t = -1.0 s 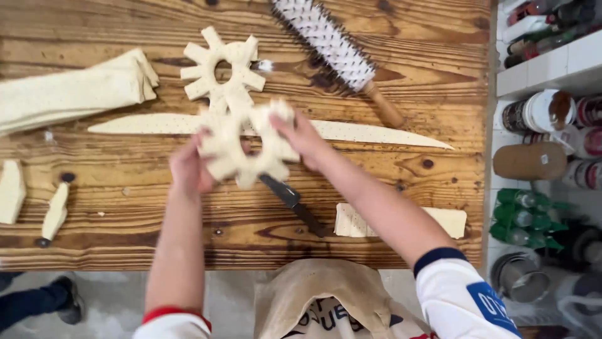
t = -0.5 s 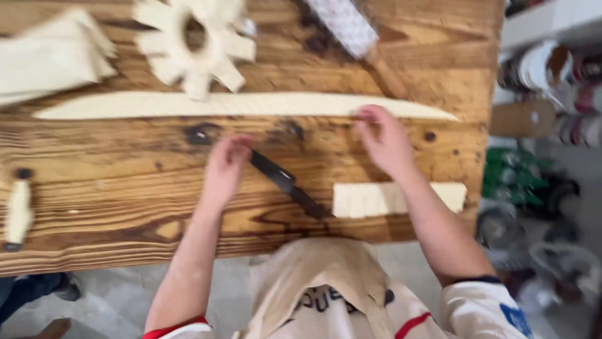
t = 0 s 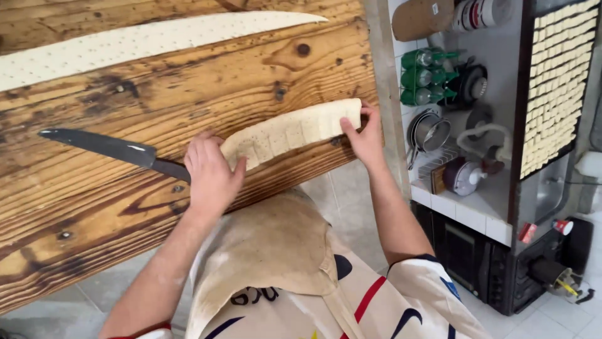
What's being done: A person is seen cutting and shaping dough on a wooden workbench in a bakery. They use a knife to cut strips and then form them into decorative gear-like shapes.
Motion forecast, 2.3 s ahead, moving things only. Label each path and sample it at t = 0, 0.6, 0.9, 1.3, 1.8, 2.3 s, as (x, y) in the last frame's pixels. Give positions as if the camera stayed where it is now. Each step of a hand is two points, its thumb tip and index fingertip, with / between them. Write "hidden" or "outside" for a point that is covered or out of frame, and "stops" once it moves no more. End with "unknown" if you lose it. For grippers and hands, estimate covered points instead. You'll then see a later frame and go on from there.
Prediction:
notched dough strip: (292, 131) (153, 273) (73, 244) (84, 212) (56, 248) (60, 248)
left hand: (244, 162)/(222, 144) (66, 337)/(64, 295) outside outside outside outside
right hand: (343, 121)/(357, 112) (223, 182)/(193, 154) (30, 177)/(1, 188) (9, 177)/outside outside outside

